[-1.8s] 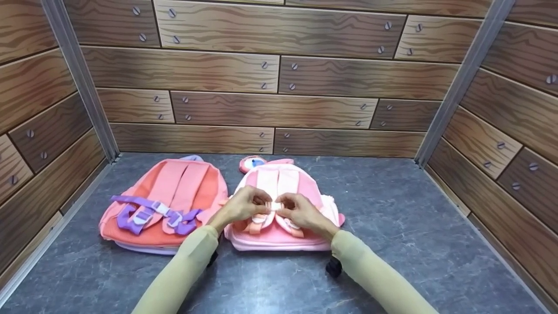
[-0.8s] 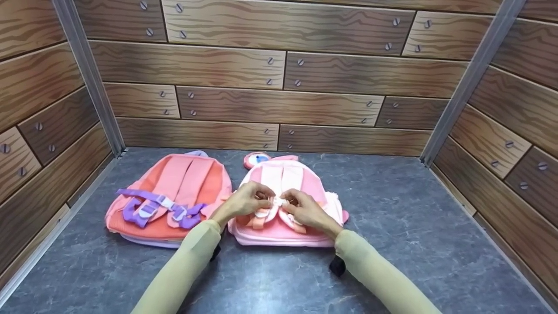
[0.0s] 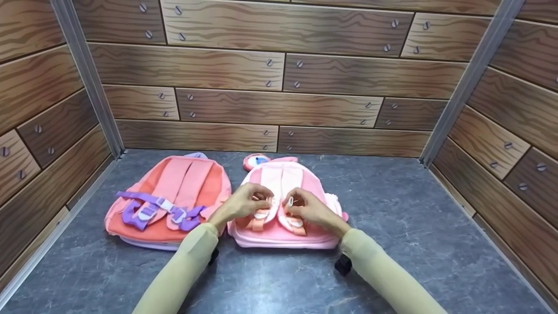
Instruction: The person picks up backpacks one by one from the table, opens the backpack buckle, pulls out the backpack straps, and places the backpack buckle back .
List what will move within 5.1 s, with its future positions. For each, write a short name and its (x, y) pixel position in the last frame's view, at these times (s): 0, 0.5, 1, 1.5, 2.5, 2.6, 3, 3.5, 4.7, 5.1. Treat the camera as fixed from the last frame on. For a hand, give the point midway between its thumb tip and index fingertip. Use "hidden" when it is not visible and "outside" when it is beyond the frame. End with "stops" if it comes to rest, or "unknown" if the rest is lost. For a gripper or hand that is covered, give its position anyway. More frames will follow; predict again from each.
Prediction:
right hand: (293, 209) (295, 210) (294, 203) (288, 203) (284, 206) stops

